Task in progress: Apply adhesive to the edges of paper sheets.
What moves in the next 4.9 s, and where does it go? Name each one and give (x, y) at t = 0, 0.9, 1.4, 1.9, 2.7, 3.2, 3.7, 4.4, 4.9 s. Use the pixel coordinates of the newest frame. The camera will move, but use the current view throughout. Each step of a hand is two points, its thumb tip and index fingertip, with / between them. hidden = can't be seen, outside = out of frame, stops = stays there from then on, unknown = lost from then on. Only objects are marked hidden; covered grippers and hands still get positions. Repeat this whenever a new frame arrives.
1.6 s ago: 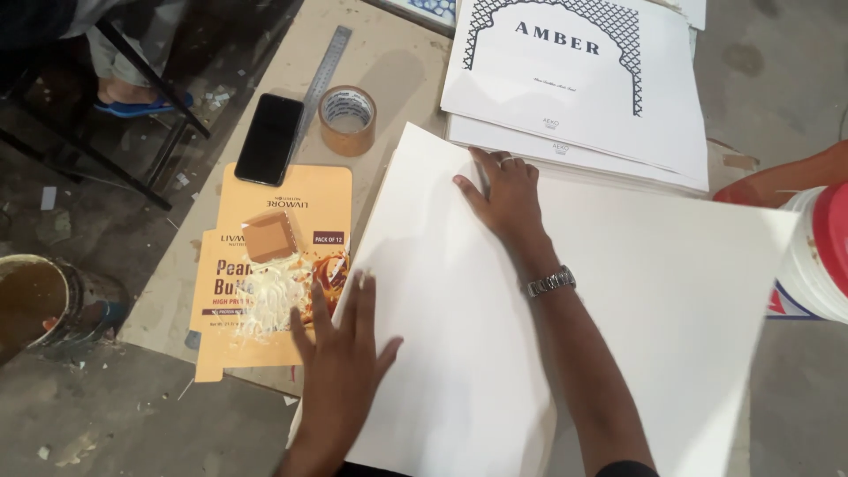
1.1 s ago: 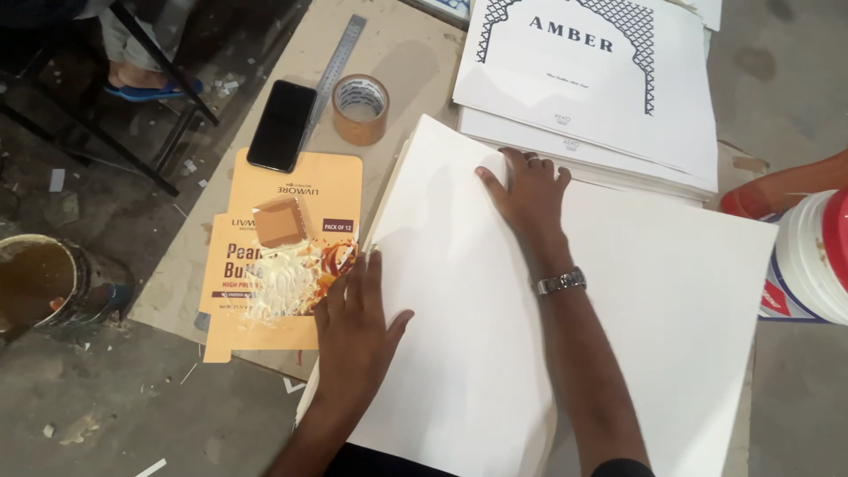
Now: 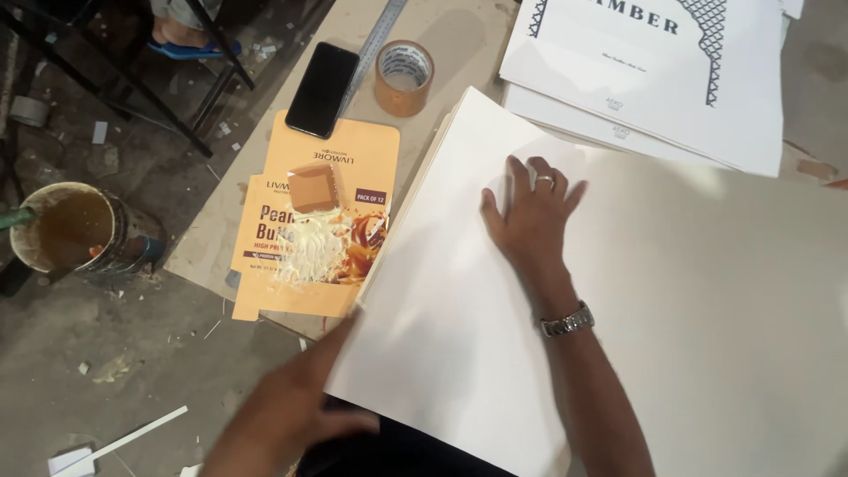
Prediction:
left hand: (347, 383)/(346, 301) (317, 269)/(303, 241) (320, 265)/(311, 234) (308, 296)/(295, 280) (436, 126)/(450, 113) (457, 115)/(465, 109) (449, 110)/(463, 108) (449, 124)/(458, 128) (455, 103)/(469, 108)
right hand: (486, 197)/(514, 162) (484, 199)/(516, 160) (485, 203)/(519, 165) (485, 202)/(519, 164) (481, 210)/(515, 168) stops

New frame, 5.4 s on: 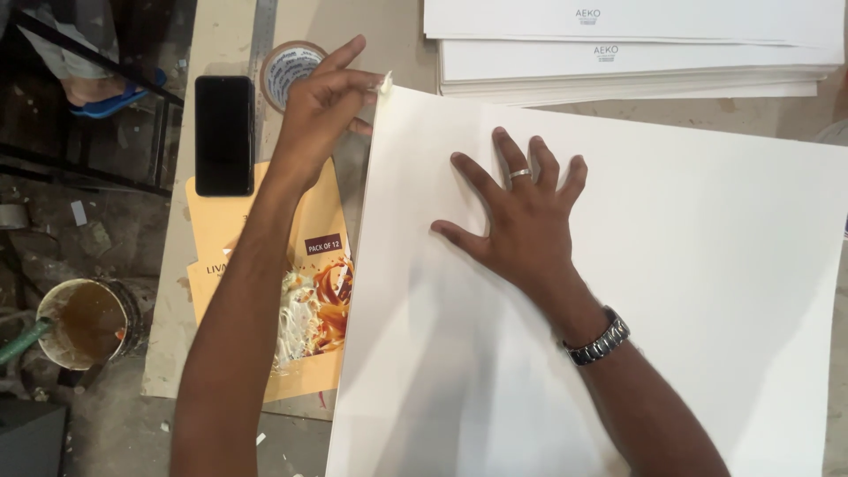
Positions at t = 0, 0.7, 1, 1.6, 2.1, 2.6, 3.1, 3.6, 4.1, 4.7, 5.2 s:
left hand: (358, 100)/(380, 85) (361, 177)/(376, 166) (351, 247)/(370, 239) (324, 430)/(339, 426) (301, 467)/(325, 456) (318, 454)/(330, 455) (309, 470)/(333, 459) (335, 198)/(356, 156) (352, 132)/(376, 110) (347, 199)/(372, 191) (350, 404)/(340, 347)
right hand: (435, 228)/(460, 163) (443, 217)/(460, 163) (445, 214)/(461, 163) (455, 214)/(475, 170) (456, 219)/(470, 172) (458, 216)/(468, 166) (463, 215)/(474, 162) (445, 222)/(469, 167) (438, 232)/(459, 172) (437, 232)/(458, 173) (445, 226)/(462, 172)

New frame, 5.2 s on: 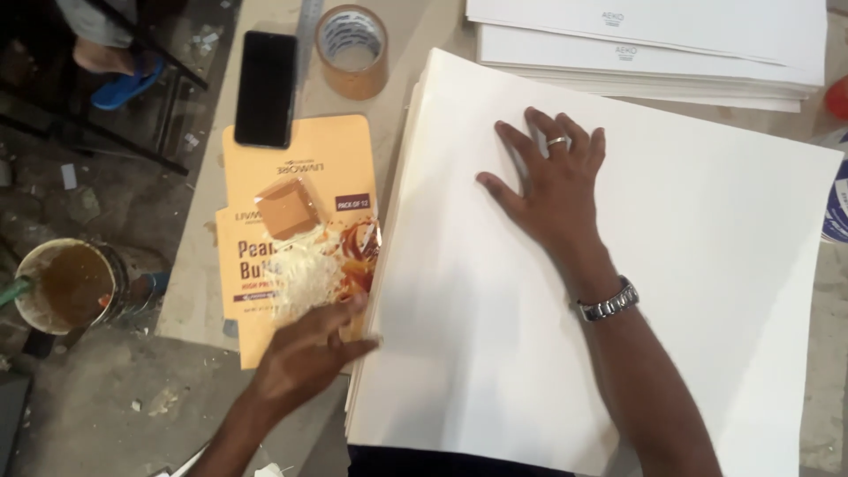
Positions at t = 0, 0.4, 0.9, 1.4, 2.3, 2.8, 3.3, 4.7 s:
large white paper sheet: (596, 291) (596, 291) (596, 291) (605, 279) (793, 31) outside outside hidden
left hand: (372, 349)/(362, 298) (342, 461)/(341, 455) (452, 400)/(446, 347) (459, 394)/(420, 338) (484, 379)/(454, 325) (482, 384)/(446, 336) (483, 365)/(444, 311) (488, 324)/(448, 272)
right hand: (481, 180)/(502, 129) (491, 176)/(513, 135) (481, 338)/(490, 287) (468, 453)/(475, 365) (592, 82)/(596, 64) (545, 15)/(562, 13) (541, 54)/(558, 14) (501, 111)/(501, 101)

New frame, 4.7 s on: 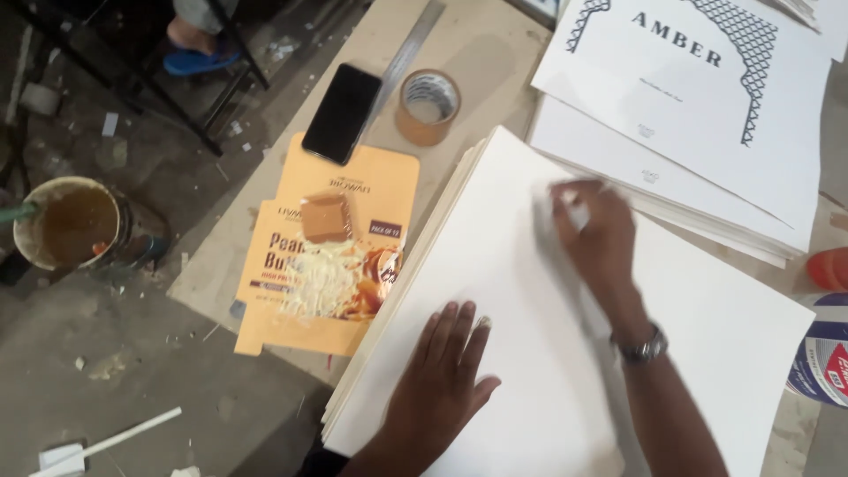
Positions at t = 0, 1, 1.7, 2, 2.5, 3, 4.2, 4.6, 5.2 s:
left hand: (496, 384)/(481, 323) (333, 342)/(305, 281) (335, 301)/(329, 262) (328, 306)/(324, 280) (326, 285)/(349, 264) (474, 169)/(490, 149) (484, 141)/(498, 135) (479, 144)/(495, 139) (464, 174)/(480, 170)
right hand: (553, 202)/(556, 193) (503, 274)/(521, 238) (499, 277)/(510, 244) (501, 276)/(514, 243) (491, 283)/(521, 240) (489, 291)/(519, 247) stops

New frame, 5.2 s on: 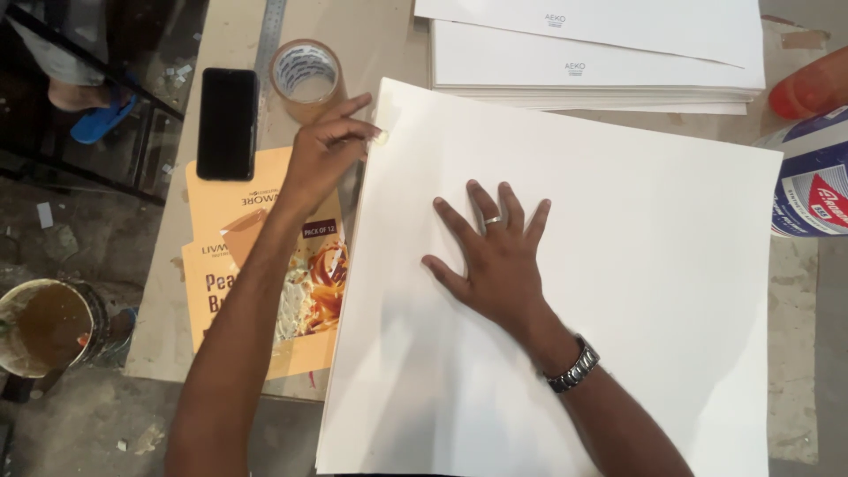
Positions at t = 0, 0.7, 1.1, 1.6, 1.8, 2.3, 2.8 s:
left hand: (361, 145)/(377, 133) (331, 328)/(347, 322) (307, 456)/(322, 455) (314, 437)/(322, 429) (307, 476)/(317, 474) (295, 466)/(313, 466) (350, 159)/(364, 122)

